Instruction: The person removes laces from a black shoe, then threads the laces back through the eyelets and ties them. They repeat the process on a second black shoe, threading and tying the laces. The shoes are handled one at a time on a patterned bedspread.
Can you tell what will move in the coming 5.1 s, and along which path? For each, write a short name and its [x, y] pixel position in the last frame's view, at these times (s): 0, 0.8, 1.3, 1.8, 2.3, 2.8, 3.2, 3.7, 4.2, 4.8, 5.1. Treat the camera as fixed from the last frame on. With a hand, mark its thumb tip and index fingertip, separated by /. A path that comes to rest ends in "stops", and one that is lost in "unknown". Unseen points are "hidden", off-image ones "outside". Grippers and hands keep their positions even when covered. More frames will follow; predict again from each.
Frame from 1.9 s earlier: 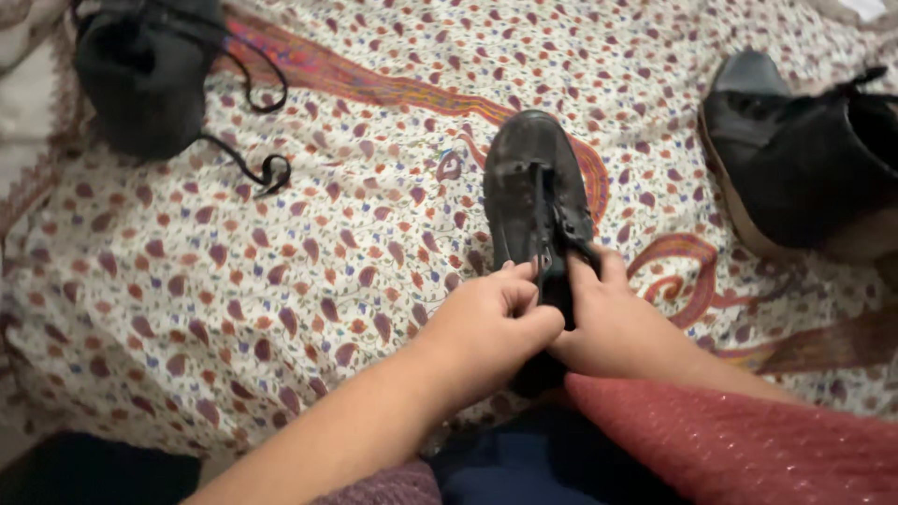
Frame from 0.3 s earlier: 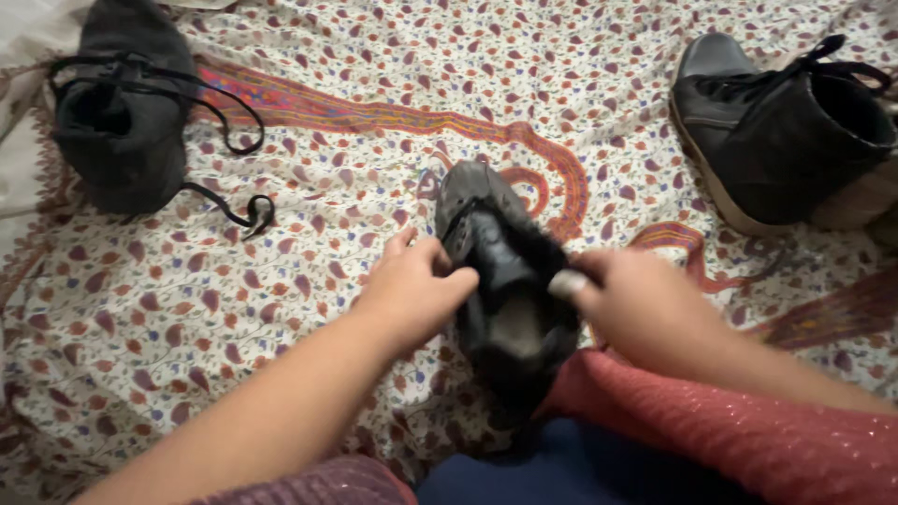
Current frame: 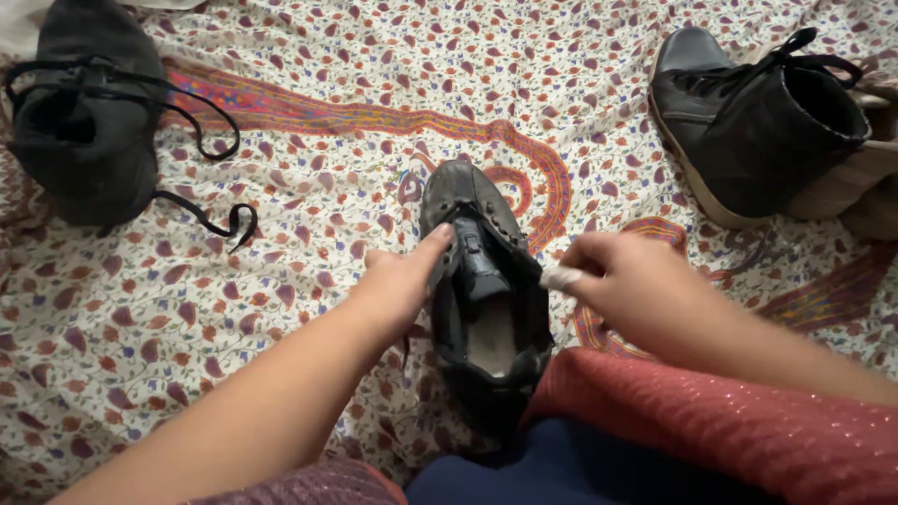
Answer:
black shoelace: [459, 217] [466, 246] [495, 255] [485, 236] [502, 232] [480, 232] [486, 233] [487, 220] [482, 213] [483, 209] [487, 202]
left hand: [441, 229]/[394, 264] [463, 270]/[495, 267] [489, 297]/[499, 292] [483, 234]/[479, 256] [478, 206]/[464, 225] [477, 227]/[483, 253] [480, 227]/[484, 251] [471, 219]/[475, 233] [479, 211]/[471, 237] [435, 222]/[429, 237] [449, 212]/[426, 221]
right hand: [536, 280]/[562, 282] [500, 270]/[489, 260] [481, 237]/[496, 267] [498, 278]/[484, 253] [506, 237]/[514, 236] [492, 239]/[489, 230] [486, 211]/[487, 221] [489, 207]/[480, 207] [526, 207]/[513, 202] [625, 212]/[614, 217] [558, 188]/[567, 172]

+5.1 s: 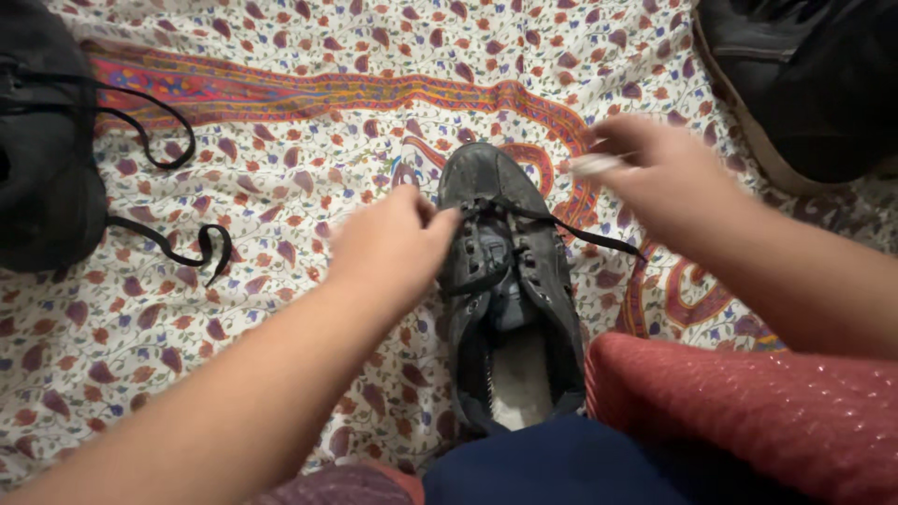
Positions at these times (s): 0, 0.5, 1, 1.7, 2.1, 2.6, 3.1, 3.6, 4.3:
black shoelace: [494, 215] [489, 235] [526, 257] [526, 409] [509, 353] [516, 348] [508, 340] [522, 335] [520, 334]
left hand: [450, 217]/[424, 226] [432, 235]/[421, 238] [433, 332]/[418, 325] [516, 390]/[498, 378] [497, 340]/[515, 344] [515, 342]/[504, 349] [503, 344]/[479, 308] [524, 359]/[500, 361] [509, 325]/[497, 338]
right hand: [577, 178]/[585, 152] [546, 243]/[545, 214] [576, 275]/[587, 258] [550, 391]/[543, 359] [537, 379]/[523, 354] [541, 352]/[510, 341] [520, 325]/[510, 335] [546, 317]/[538, 327] [520, 362]/[516, 342]

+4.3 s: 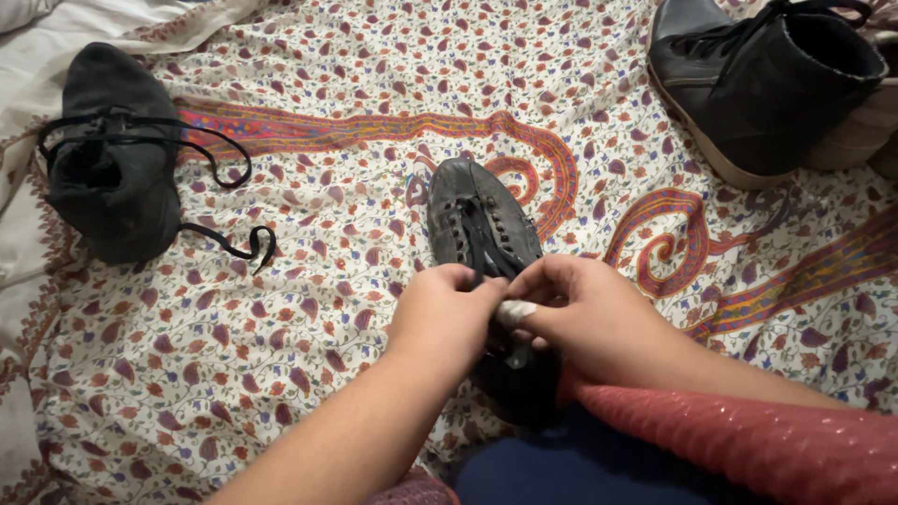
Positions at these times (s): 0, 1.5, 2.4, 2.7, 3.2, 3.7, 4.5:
black low-top shoe: [498, 281] [562, 236] [689, 193] stops
black shoelace: [488, 255] [665, 150] stops
left hand: [497, 287]/[490, 305] [513, 259]/[483, 262] [341, 135]/[390, 274] [420, 190]/[436, 318] [453, 220]/[460, 345] [490, 213]/[483, 339] [822, 142]/[773, 268]
right hand: [505, 313]/[504, 302] [631, 255]/[633, 243] [762, 103]/[730, 261] [642, 161]/[634, 286] [675, 212]/[664, 331] [747, 230]/[718, 349] outside

